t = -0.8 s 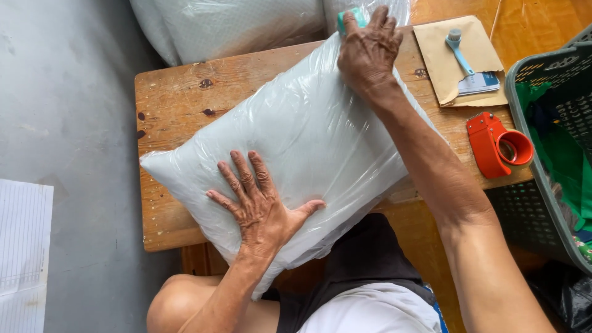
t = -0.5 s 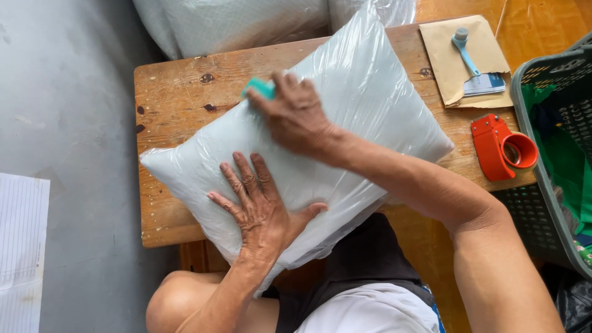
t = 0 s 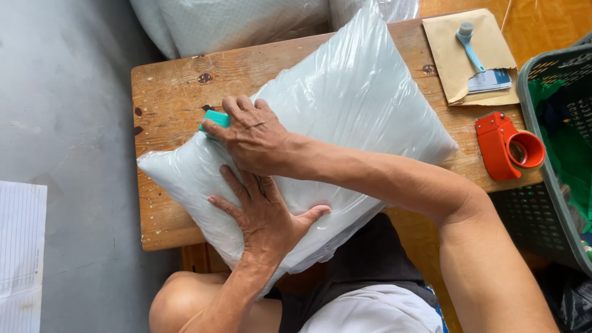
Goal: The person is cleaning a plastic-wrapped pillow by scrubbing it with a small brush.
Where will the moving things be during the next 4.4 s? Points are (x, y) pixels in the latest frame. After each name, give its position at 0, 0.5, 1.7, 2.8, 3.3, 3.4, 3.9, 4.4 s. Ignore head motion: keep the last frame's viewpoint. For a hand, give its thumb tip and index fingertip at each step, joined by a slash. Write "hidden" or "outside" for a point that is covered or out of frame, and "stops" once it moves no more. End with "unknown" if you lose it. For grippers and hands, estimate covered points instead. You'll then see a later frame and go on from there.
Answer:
small teal scrub brush: (216, 121) hidden (380, 37) (222, 97) (361, 9) (338, 15) (375, 30) (335, 94)
left hand: (330, 211)/(253, 160) (333, 209)/(252, 156) (329, 203)/(248, 149) (328, 206)/(247, 156) (331, 206)/(251, 152) (330, 205)/(249, 151) (328, 201)/(248, 147) (324, 197)/(244, 145)

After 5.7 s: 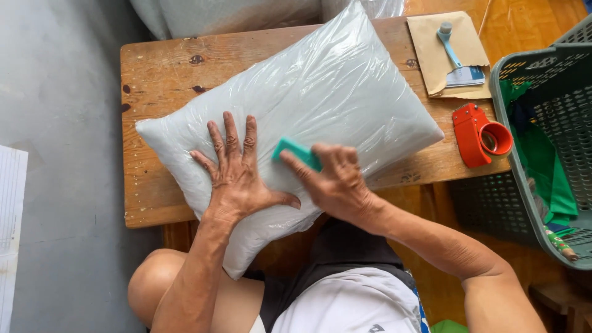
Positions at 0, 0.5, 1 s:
small teal scrub brush: (297, 154) (352, 109) (403, 73)
right hand: (299, 165)/(292, 147) (351, 125)/(354, 103) (409, 79)/(409, 64)

